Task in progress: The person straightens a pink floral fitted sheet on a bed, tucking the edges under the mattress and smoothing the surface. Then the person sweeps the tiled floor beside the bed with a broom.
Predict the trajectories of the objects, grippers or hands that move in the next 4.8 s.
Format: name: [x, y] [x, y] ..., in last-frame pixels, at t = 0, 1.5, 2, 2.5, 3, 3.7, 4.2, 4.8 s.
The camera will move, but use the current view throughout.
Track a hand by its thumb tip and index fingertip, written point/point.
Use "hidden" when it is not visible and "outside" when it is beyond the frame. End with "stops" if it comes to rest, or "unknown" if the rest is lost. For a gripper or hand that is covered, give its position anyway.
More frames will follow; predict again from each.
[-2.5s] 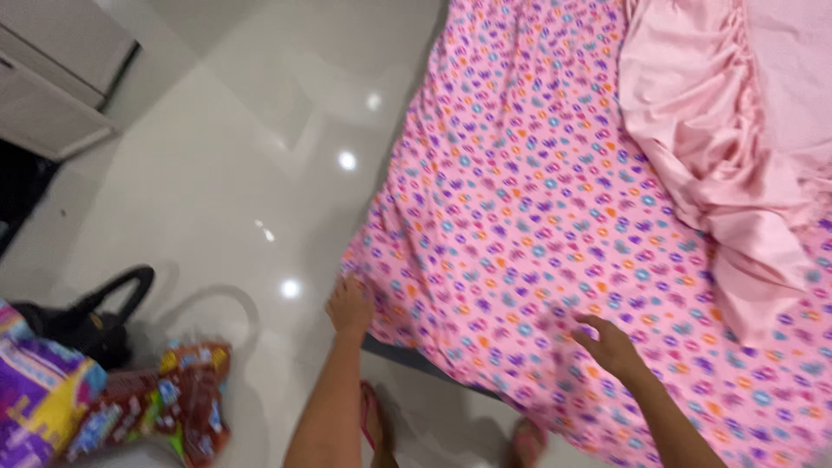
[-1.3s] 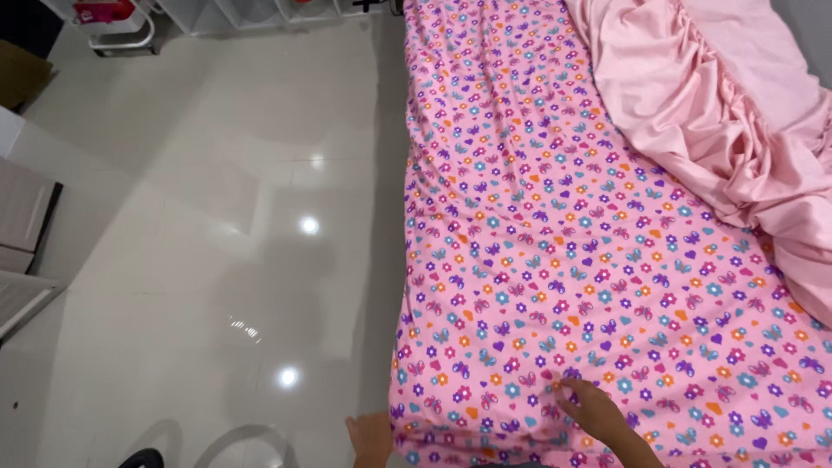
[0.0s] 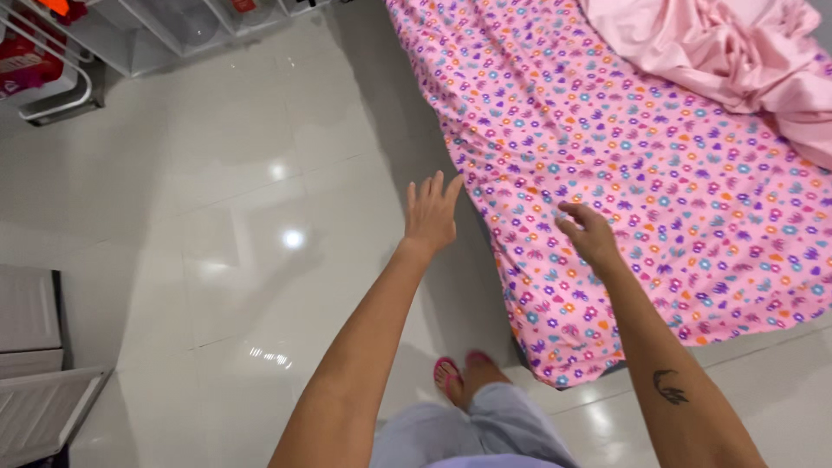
left hand: [445, 220]/[458, 179] outside outside outside outside outside outside outside
right hand: [557, 224]/[560, 211] outside outside outside outside outside outside outside

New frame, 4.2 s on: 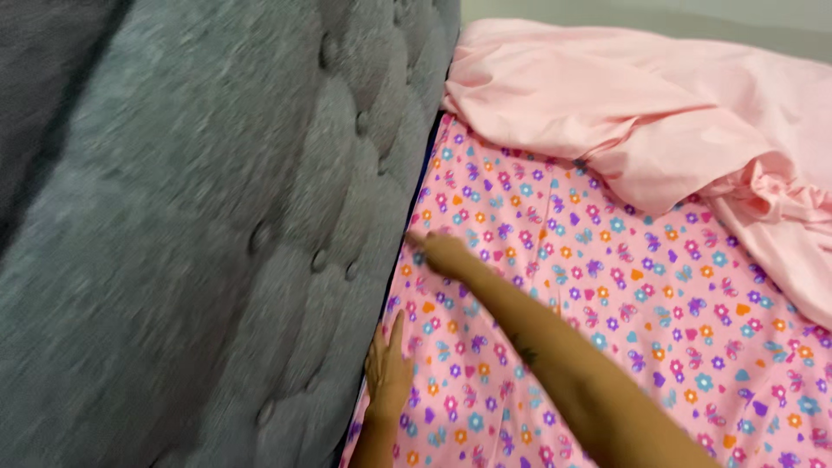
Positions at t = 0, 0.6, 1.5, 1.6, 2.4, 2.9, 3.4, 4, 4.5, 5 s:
pink floral fitted sheet: [585, 319] [585, 319] [527, 289] [518, 283] [511, 275] [505, 265] [531, 273] [551, 274] [599, 354] [599, 354]
plain light pink sheet: [689, 137] [689, 137] [688, 183] [683, 180] [652, 156] [671, 179] [690, 176] [723, 171] [764, 206] [764, 206]
left hand: [405, 357]/[399, 312] [419, 310]/[416, 282] [481, 233]/[480, 180] [483, 233]/[483, 180] [466, 233]/[466, 178] [464, 238]/[464, 186] [482, 238]/[476, 183] [476, 237]/[480, 189] [485, 244]/[477, 184] [488, 290]/[465, 259]
right hand: [430, 253]/[412, 237] [535, 187]/[528, 162] [527, 110]/[524, 107] [540, 85]/[539, 81] [475, 57]/[479, 50] [548, 43]/[561, 37] [573, 47]/[590, 45] [608, 38]/[630, 30] [677, 254]/[720, 230] [639, 301]/[659, 254]

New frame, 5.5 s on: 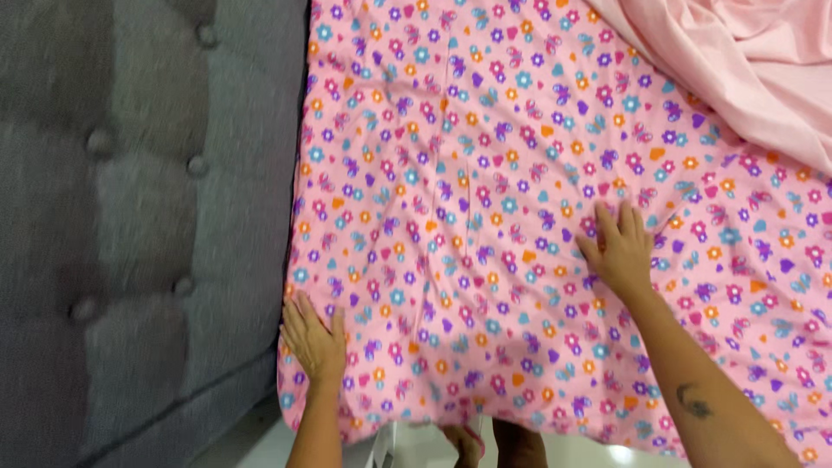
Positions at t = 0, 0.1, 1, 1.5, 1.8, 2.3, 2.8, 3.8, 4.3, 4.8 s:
pink floral fitted sheet: [546, 227] [546, 227] [524, 245] [526, 243] [521, 241] [524, 241] [529, 252] [492, 259] [485, 253] [488, 253]
left hand: [342, 310]/[299, 293] [336, 314]/[290, 297] [278, 385]/[277, 364] [275, 410]/[276, 401] [280, 379]/[243, 385] [346, 369]/[319, 376] [359, 361]/[332, 352] [348, 347]/[363, 326] [348, 348]/[362, 327] [365, 329]/[378, 308]
right hand: [579, 240]/[600, 205] [576, 270]/[603, 234] [606, 358]/[643, 340] [589, 375]/[561, 360] [598, 370]/[577, 353] [594, 371]/[574, 356] [583, 363]/[564, 348] [589, 365]/[571, 352] [590, 366]/[573, 353] [579, 347]/[564, 336]

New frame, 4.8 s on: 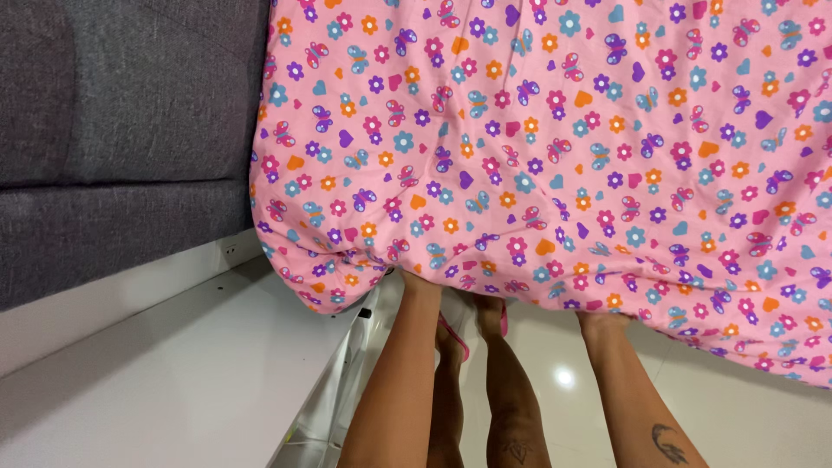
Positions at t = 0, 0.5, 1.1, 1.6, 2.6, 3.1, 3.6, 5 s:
pink floral fitted sheet: [546, 156] [533, 152] [521, 147] [505, 135] [518, 150] [516, 146] [506, 145] [532, 150]
left hand: [404, 222]/[416, 207] [406, 223]/[419, 210] [406, 220]/[422, 205] [418, 224]/[435, 207] [326, 200]/[342, 182] [346, 172]/[363, 159] [350, 175]/[368, 161] [301, 211]/[256, 203]
right hand: [627, 264]/[605, 259] [629, 252]/[610, 251] [603, 239]/[591, 242] [512, 203]/[505, 202] [523, 206]/[519, 204] [534, 198]/[532, 197] [515, 204]/[515, 202] [560, 289]/[596, 271]

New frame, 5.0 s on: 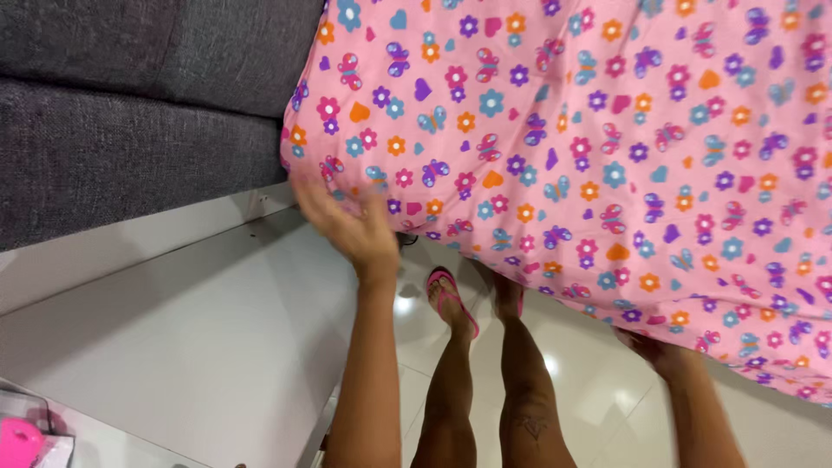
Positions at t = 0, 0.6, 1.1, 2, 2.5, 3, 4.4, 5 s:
pink floral fitted sheet: [572, 149] [605, 156] [691, 154] [684, 168] stops
left hand: [366, 183]/[312, 165] [434, 163]/[375, 94] [448, 200]/[414, 131] [518, 321]/[510, 206] [750, 426]/[790, 263] outside/[826, 375] outside outside
right hand: [622, 305]/[660, 291] [632, 291]/[681, 218] [661, 344]/[696, 248] outside outside outside outside outside

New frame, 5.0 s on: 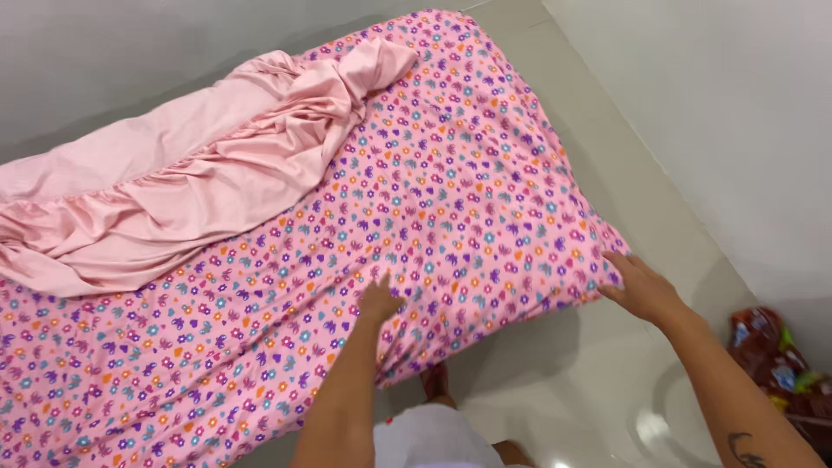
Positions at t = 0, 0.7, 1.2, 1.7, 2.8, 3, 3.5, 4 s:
pink floral fitted sheet: [325, 254] [340, 252] [339, 246] [351, 238] [310, 254] [274, 250] [228, 285] [228, 285]
left hand: [405, 300]/[386, 270] [493, 302]/[476, 312] [500, 297]/[495, 297] [485, 313]/[473, 327] [389, 343]/[378, 350] [316, 364]/[298, 369] [232, 411]/[197, 405] [149, 387]/[113, 373]
right hand: [598, 291]/[603, 253] [603, 255]/[610, 220] [606, 237]/[601, 238] [585, 236]/[588, 211] [463, 291]/[460, 281] [378, 316]/[370, 299] [299, 358]/[281, 343] [241, 363]/[221, 320]

